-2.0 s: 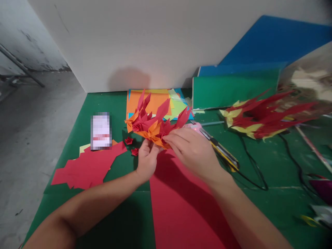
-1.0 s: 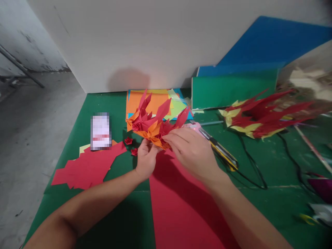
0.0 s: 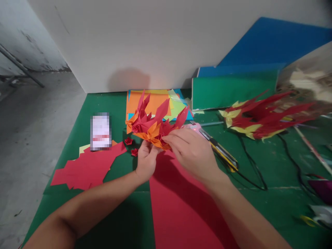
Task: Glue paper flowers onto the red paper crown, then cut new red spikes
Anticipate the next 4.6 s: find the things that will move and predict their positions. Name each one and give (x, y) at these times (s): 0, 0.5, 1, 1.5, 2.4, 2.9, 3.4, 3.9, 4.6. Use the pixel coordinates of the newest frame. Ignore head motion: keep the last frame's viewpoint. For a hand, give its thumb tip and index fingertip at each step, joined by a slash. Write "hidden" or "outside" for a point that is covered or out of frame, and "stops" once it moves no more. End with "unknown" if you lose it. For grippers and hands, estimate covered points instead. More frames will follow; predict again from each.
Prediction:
red paper crown with orange flowers: (155, 124) (155, 124) (155, 124) (154, 122) (152, 121) (151, 118) (149, 119) (154, 121) (157, 122)
pink hot glue gun: (195, 128) (195, 128) (195, 128) (195, 128) (195, 128) (193, 129) (203, 124) (207, 122) (206, 128)
left hand: (158, 142)/(157, 137) (158, 143)/(157, 139) (165, 146)/(158, 138) (159, 141)/(152, 132) (161, 138)/(158, 134) (155, 134)/(150, 123) (152, 133)/(150, 125) (159, 137)/(160, 132) (160, 138)/(162, 136)
right hand: (172, 139)/(164, 140) (173, 140)/(164, 140) (174, 140)/(164, 138) (188, 132)/(180, 121) (168, 137)/(170, 119) (194, 138)/(199, 133) (209, 135)/(206, 130) (194, 136)/(207, 126) (199, 137)/(205, 133)

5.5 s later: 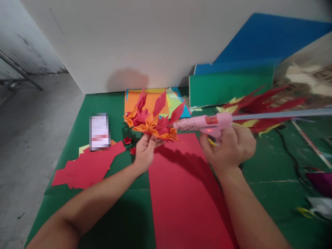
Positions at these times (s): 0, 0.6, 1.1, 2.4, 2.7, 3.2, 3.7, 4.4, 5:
pink hot glue gun: (207, 124) (202, 128) (208, 120) (191, 125) stops
small red paper flower: (162, 142) (162, 142) (162, 142) (162, 142) (162, 142) (163, 142) (175, 139) (157, 130) (155, 132)
left hand: (156, 135)/(159, 134) (156, 134)/(158, 137) (155, 134)/(159, 132) (146, 133)/(149, 130) (146, 133)/(149, 132) (147, 132)/(150, 130) (156, 138)/(159, 135) (152, 136)/(155, 132) (159, 138)/(152, 133)
right hand: (204, 134)/(212, 125) (200, 135)/(207, 126) (196, 131)/(208, 124) (163, 144)/(162, 139) (165, 144)/(164, 146) (162, 145)/(160, 141) (177, 142)/(177, 140) (168, 132)/(163, 135) (166, 137)/(157, 138)

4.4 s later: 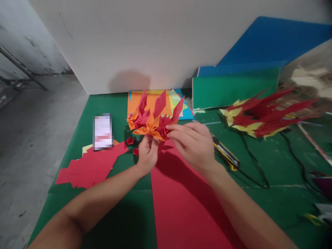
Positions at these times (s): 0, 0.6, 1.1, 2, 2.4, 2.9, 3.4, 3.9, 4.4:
left hand: (156, 137)/(159, 133) (164, 140)/(157, 135) (164, 140)/(157, 135) (166, 140)/(160, 138) (166, 141)/(161, 138) (166, 141)/(162, 138) (166, 142)/(160, 138) (165, 141)/(160, 139) (160, 139)/(155, 135)
right hand: (173, 134)/(168, 136) (171, 138)/(161, 139) (170, 136)/(165, 138) (172, 138)/(164, 137) (172, 139)/(165, 138) (170, 139)/(165, 137) (171, 140)/(165, 138) (172, 139)/(165, 137) (174, 137)/(167, 134)

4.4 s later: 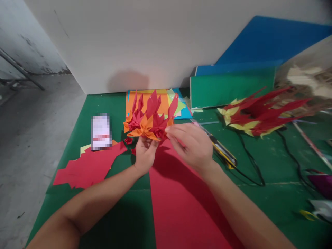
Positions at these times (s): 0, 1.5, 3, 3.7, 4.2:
pink hot glue gun: (193, 124) (193, 124) (211, 118) (203, 125) (208, 126)
left hand: (157, 138)/(153, 134) (154, 131)/(150, 128) (154, 131)/(150, 132) (163, 137)/(155, 137) (162, 135)/(155, 136)
right hand: (171, 136)/(164, 133) (167, 137)/(170, 122) (202, 126)/(210, 131) (193, 134)/(203, 133) (199, 133)/(204, 135)

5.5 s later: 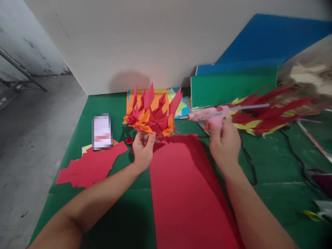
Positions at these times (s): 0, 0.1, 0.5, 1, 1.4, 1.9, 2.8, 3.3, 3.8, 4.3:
red paper crown with orange flowers: (151, 116) (151, 114) (149, 114) (148, 114) (149, 115) (154, 118) (156, 120) stops
pink hot glue gun: (211, 116) (204, 118) (191, 127) (195, 123) stops
small red paper flower: (160, 144) (160, 144) (160, 144) (154, 143) (155, 146) (164, 138) (163, 136) stops
left hand: (156, 131)/(150, 135) (154, 131)/(148, 134) (153, 131)/(147, 132) (151, 131)/(147, 131) (152, 131)/(147, 131) (157, 135)/(152, 135) (161, 140)/(157, 137) (161, 141)/(156, 137) (163, 141)/(155, 134) (162, 141)/(155, 134)
right hand: (213, 123)/(208, 126) (207, 123)/(203, 128) (195, 129)/(198, 129) (155, 145)/(151, 139) (158, 147)/(151, 147) (178, 138)/(172, 140) (172, 134)/(164, 135) stops

